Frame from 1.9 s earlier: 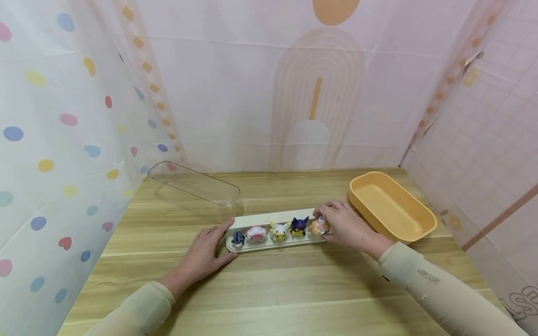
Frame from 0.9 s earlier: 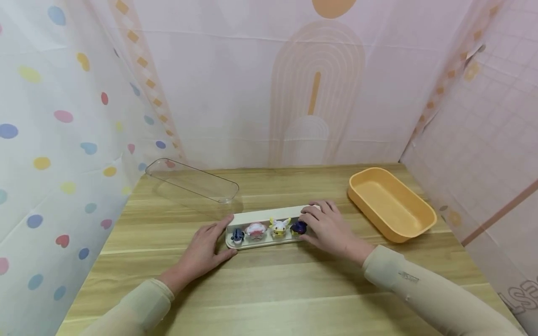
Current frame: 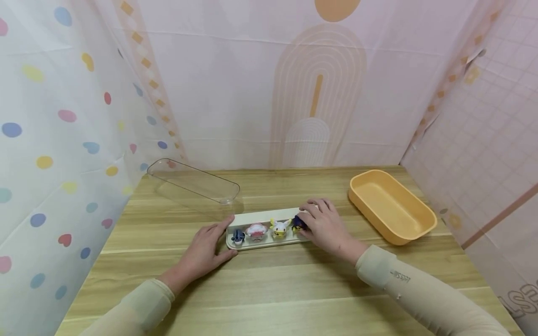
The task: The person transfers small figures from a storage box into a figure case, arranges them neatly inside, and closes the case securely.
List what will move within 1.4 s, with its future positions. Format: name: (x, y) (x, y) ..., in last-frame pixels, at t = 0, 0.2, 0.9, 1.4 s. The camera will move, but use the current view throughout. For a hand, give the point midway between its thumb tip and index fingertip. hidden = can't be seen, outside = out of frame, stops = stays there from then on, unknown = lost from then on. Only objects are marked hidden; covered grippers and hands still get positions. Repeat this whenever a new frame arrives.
right hand: (285, 222) (284, 223) (287, 223) (305, 197)

